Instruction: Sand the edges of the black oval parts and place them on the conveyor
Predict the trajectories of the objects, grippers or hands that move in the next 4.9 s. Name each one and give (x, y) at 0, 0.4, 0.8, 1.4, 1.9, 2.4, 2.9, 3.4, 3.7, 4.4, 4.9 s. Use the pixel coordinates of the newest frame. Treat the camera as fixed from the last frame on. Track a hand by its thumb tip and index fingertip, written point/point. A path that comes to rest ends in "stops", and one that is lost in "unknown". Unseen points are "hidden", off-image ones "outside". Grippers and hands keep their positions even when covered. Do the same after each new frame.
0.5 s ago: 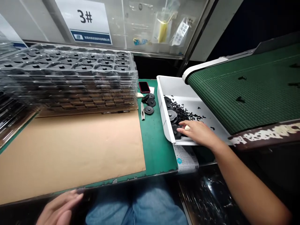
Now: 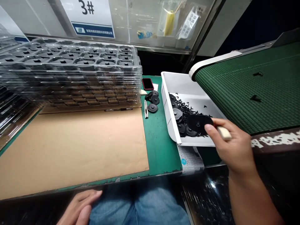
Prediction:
cream sanding pad: (224, 133) (162, 223) (152, 219) (154, 191) (132, 201) (140, 189) (140, 202) (137, 195) (141, 188) (140, 185) (135, 188)
black oval part: (200, 124) (139, 215) (132, 207) (123, 198) (122, 211) (120, 198) (120, 190) (118, 200) (117, 212) (115, 190) (118, 201)
right hand: (204, 128)/(204, 123) (148, 216)/(139, 209) outside/(127, 221) (151, 192)/(144, 182) (134, 198)/(123, 187) (135, 191)/(125, 179) (135, 202)/(128, 188) (135, 192)/(126, 184) (134, 195)/(128, 185) (130, 195)/(125, 184) (133, 187)/(126, 178)

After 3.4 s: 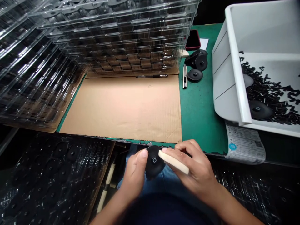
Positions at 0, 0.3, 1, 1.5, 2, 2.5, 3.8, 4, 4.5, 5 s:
cream sanding pad: (174, 162) (180, 157) (180, 155) (171, 155) (163, 159) (171, 161) (169, 177) (182, 175) (162, 177) (172, 179)
black oval part: (154, 160) (154, 169) (151, 151) (154, 161) (157, 168) (156, 162) (157, 153) (158, 155) (155, 165) (150, 165)
left hand: (148, 149)/(154, 168) (153, 148)/(153, 173) (142, 149)/(158, 146) (147, 145)/(162, 174) (148, 149)/(164, 181) (147, 148)/(166, 175) (149, 152)/(156, 139) (149, 145)/(162, 144) (155, 148)/(160, 177) (151, 145)/(162, 167)
right hand: (171, 159)/(163, 149) (171, 162)/(166, 151) (167, 160)/(163, 149) (168, 154)/(163, 144) (162, 159)/(158, 148) (164, 159)/(158, 149) (165, 172)/(157, 163) (178, 171)/(169, 162) (158, 177)/(153, 169) (170, 176)/(160, 170)

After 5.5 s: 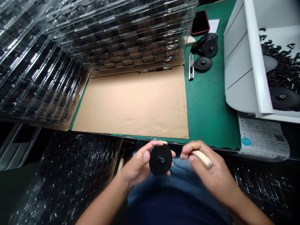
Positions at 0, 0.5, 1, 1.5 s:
cream sanding pad: (202, 159) (169, 191) (201, 174) (200, 182)
black oval part: (161, 159) (158, 153) (157, 173) (163, 172)
left hand: (151, 151)/(166, 146) (149, 160)/(154, 139) (140, 158)/(162, 151) (144, 167)/(158, 146)
right hand: (187, 155)/(182, 152) (161, 190)/(151, 157) (185, 168)/(176, 154) (182, 167)/(174, 171)

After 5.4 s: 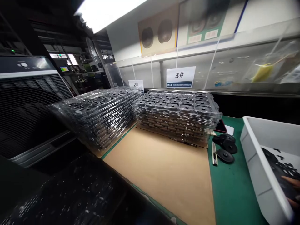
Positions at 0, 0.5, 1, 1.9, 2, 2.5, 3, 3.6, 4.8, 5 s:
black oval part: hidden hidden (182, 223) outside outside outside outside outside outside outside

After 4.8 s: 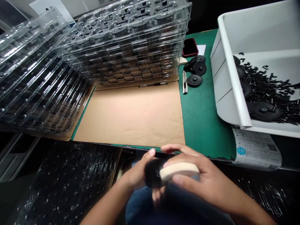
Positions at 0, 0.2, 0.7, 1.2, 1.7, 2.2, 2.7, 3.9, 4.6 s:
cream sanding pad: (180, 171) (178, 164) (179, 162) (173, 183) (186, 176) (169, 174) (176, 162) (167, 187) (200, 168)
black oval part: (156, 174) (158, 168) (156, 167) (158, 160) (153, 163) (164, 173) (162, 166) (156, 169) (159, 169)
left hand: (152, 146)/(168, 185) (144, 145)/(164, 175) (150, 186)/(156, 148) (154, 179)/(154, 147) (144, 167)/(155, 147) (153, 170)/(164, 153) (154, 166)/(162, 151) (153, 148)/(168, 168) (150, 166)/(165, 154)
right hand: (172, 177)/(164, 170) (170, 170)/(163, 164) (172, 166)/(166, 157) (164, 180)/(156, 167) (182, 172)/(173, 161) (174, 166)/(160, 158) (176, 160)/(164, 152) (168, 183)/(156, 177) (186, 165)/(180, 163)

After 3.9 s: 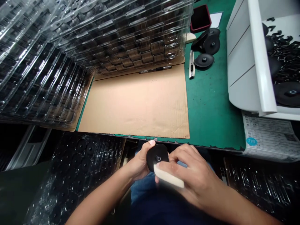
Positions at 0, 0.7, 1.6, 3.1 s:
cream sanding pad: (169, 177) (205, 159) (193, 168) (198, 179)
black oval part: (157, 158) (160, 160) (154, 168) (167, 167)
left hand: (154, 138)/(170, 157) (150, 156)/(167, 144) (137, 168)/(161, 147) (157, 151)/(170, 147)
right hand: (170, 172)/(157, 167) (189, 156)/(183, 153) (185, 172)/(165, 169) (178, 169)/(173, 171)

